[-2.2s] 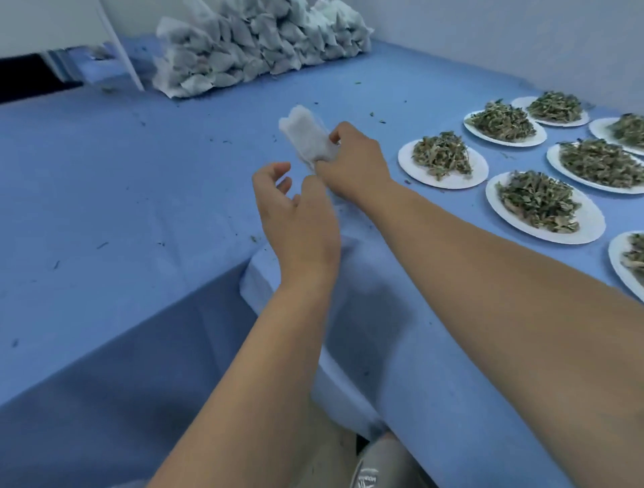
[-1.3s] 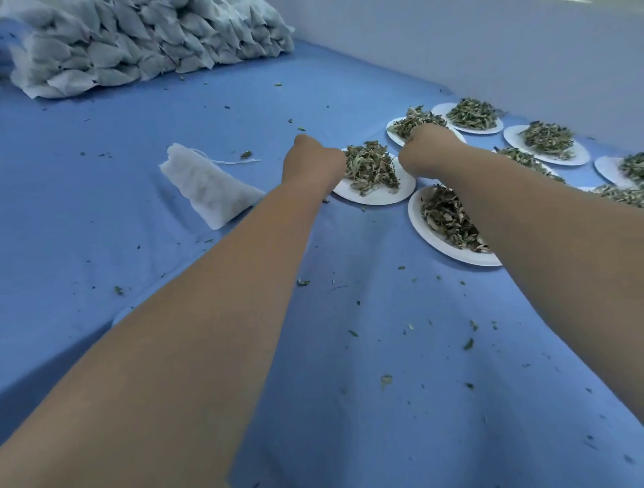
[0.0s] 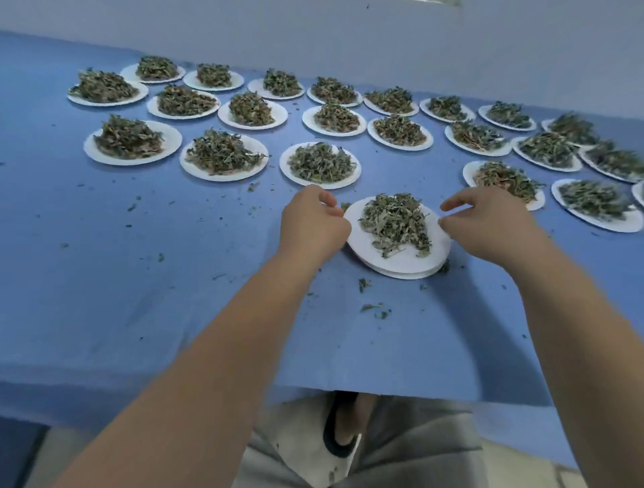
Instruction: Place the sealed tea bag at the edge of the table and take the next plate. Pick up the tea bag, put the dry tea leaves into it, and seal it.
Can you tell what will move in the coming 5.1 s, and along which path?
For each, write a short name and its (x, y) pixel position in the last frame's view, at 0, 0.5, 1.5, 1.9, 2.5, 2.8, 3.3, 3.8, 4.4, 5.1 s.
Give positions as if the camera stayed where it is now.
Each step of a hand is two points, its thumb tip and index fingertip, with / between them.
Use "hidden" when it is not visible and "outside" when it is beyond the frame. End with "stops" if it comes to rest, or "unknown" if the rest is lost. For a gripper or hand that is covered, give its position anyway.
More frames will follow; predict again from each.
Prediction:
white tea bag: hidden hidden hidden outside outside (548, 191) (330, 122) (309, 188) (328, 159) (343, 186)
pile of dry tea leaves: (394, 222) (388, 237) stops
left hand: (336, 225)/(336, 207) (498, 207)/(504, 188) outside outside outside (557, 139)/(590, 127) (339, 110)/(350, 104) (309, 149)/(316, 145) (330, 186)/(338, 124) (350, 218)/(357, 149)
right hand: (447, 218)/(437, 207) (564, 227)/(552, 219) outside outside outside (584, 156)/(602, 138) (354, 130)/(353, 118) (317, 150)/(309, 142) (352, 157)/(359, 150) (357, 200)/(337, 124)

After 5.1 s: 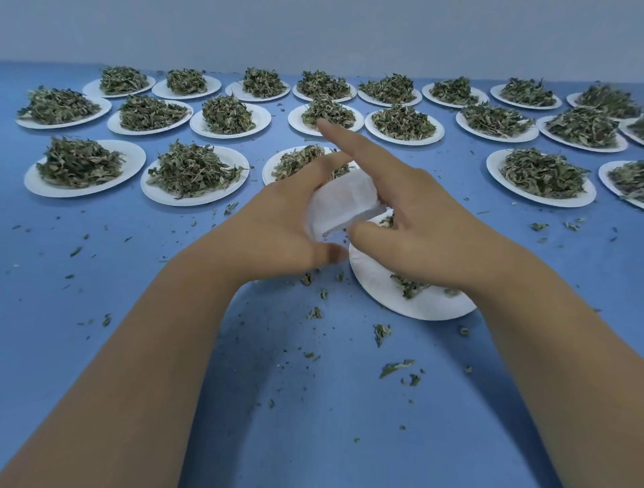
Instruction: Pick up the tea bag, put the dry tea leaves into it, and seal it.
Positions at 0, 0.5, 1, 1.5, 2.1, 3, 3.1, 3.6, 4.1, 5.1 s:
white tea bag: (338, 203) (332, 205) (350, 216) (366, 214) (385, 230) (382, 231) (385, 230) (386, 236) (343, 215) (354, 223)
pile of dry tea leaves: (408, 282) (408, 282) (419, 253) (435, 232) (430, 246) (429, 267) (429, 266) (418, 267) (413, 263) (415, 218)
left hand: (353, 244)/(353, 150) (340, 229)/(343, 188) (359, 242)/(348, 202) (353, 231)/(356, 199) (373, 249)/(367, 231) (375, 245)/(369, 231) (373, 245)/(368, 229) (386, 248)/(388, 234) (357, 233)/(352, 186) (356, 240)/(355, 207)
right hand: (359, 222)/(320, 117) (360, 219)/(324, 135) (415, 265)/(393, 227) (430, 208)/(436, 185) (409, 239)/(408, 220) (411, 249)/(377, 238) (420, 239)/(390, 228) (427, 264)/(383, 257) (390, 294)/(374, 233) (413, 212)/(412, 214)

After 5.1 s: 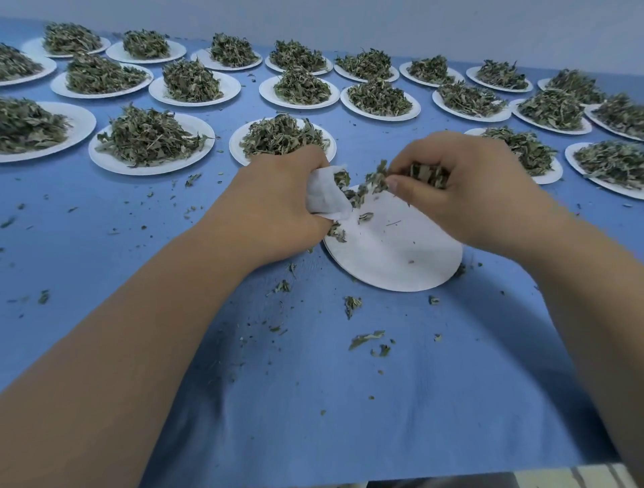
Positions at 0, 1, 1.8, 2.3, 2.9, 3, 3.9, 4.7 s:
white tea bag: (326, 193) (338, 199) (349, 173) (380, 156) (379, 160) (387, 165) (299, 135) (346, 183)
pile of dry tea leaves: (387, 181) (351, 181) (365, 172) (381, 170) (378, 162) hidden hidden hidden
left hand: (328, 211)/(326, 176) (336, 212)/(319, 198) (379, 219)/(364, 122) (359, 161)/(354, 161) (358, 152)/(349, 150) (365, 157)/(357, 154) (316, 167)/(305, 128) (327, 207)/(320, 199)
right hand: (386, 179)/(385, 182) (345, 198)/(355, 181) (362, 174)/(363, 160) (374, 158)/(389, 150) (384, 161)/(389, 140) (388, 155)/(401, 150) (381, 139)/(381, 168) (388, 260)/(344, 240)

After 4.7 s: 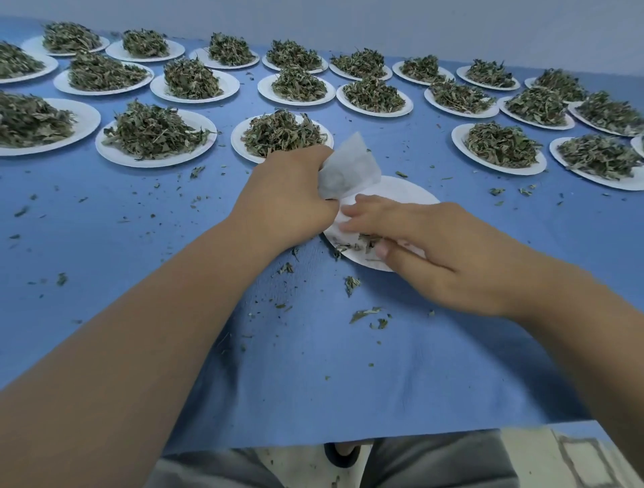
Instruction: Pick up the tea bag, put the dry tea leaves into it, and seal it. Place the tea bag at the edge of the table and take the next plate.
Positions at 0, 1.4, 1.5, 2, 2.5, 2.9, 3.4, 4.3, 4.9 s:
white tea bag: (345, 171) (335, 154) (332, 150) (135, 90) outside outside outside outside hidden
white paper plate: (34, 127) (34, 127) (34, 127) (34, 127) (34, 127) (34, 127) (34, 127) (59, 75) (389, 209)
pile of dry tea leaves: (29, 121) (29, 121) (29, 121) (29, 121) (29, 121) (29, 121) (29, 121) (51, 66) (382, 199)
left hand: (326, 196)/(320, 188) (333, 178)/(321, 163) (337, 172)/(323, 160) (188, 104)/(163, 88) outside outside outside outside (323, 185)/(326, 169)
right hand: (384, 241)/(344, 224) (367, 125)/(350, 112) (371, 121)/(340, 104) (227, 43)/(208, 4) outside outside outside (130, 40)/(111, 31) (447, 194)/(439, 190)

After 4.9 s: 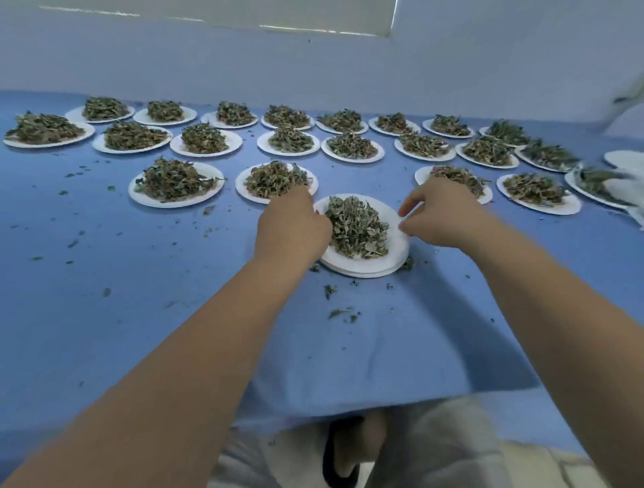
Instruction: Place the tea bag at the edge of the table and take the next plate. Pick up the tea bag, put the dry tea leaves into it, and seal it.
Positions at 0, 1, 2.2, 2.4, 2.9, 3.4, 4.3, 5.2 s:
white tea bag: hidden hidden (311, 161) (275, 176) (223, 152) (264, 197) (301, 211) (336, 202)
pile of dry tea leaves: (355, 226) (351, 242) (351, 242) (351, 242) (351, 242) (353, 240) (356, 236) (359, 230)
left hand: (308, 216)/(310, 205) (564, 252)/(571, 247) (295, 154)/(296, 162) (260, 166)/(259, 171) (226, 137)/(229, 150) (268, 217)/(258, 193) (281, 228)/(286, 208) (328, 217)/(329, 192)
right hand: (405, 221)/(398, 218) outside (362, 178)/(352, 167) (331, 192)/(316, 182) (289, 172)/(263, 156) (283, 205)/(277, 200) (345, 233)/(332, 218) (361, 204)/(357, 183)

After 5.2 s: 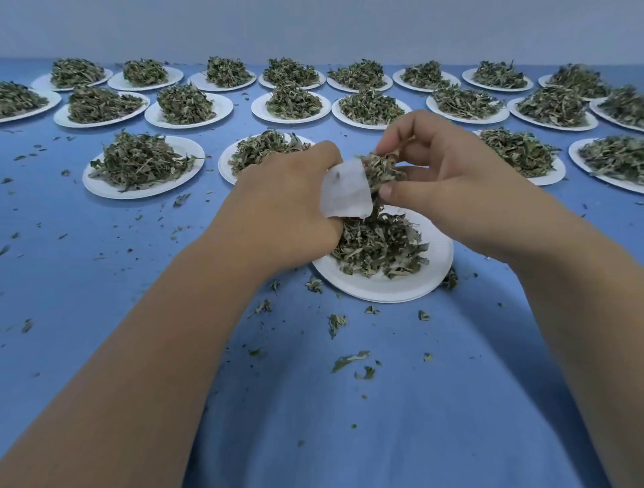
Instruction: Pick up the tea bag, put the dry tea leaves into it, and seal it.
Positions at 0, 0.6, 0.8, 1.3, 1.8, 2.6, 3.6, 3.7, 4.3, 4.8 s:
white tea bag: (345, 190) (339, 198) (343, 200) (334, 189) (334, 194) (322, 204) (347, 206) (340, 203) (314, 192) (333, 208)
pile of dry tea leaves: (378, 231) (376, 242) (376, 248) (373, 238) (376, 240) (367, 228) (374, 257) (371, 254) (357, 240) (379, 220)
left hand: (333, 212)/(335, 175) (343, 218)/(337, 186) (343, 218)/(342, 192) (338, 206)/(334, 182) (338, 212)/(344, 179) (312, 219)/(317, 187) (343, 227)/(330, 205) (336, 222)/(330, 198) (312, 210)/(321, 186) (318, 228)/(318, 203)
right hand: (382, 192)/(376, 161) (368, 199)/(353, 200) (355, 202)/(365, 187) (369, 204)/(342, 181) (388, 205)/(347, 192) (372, 209)/(375, 192) (357, 199)/(359, 186) (352, 196)/(354, 194) (347, 237)/(338, 210) (369, 211)/(352, 187)

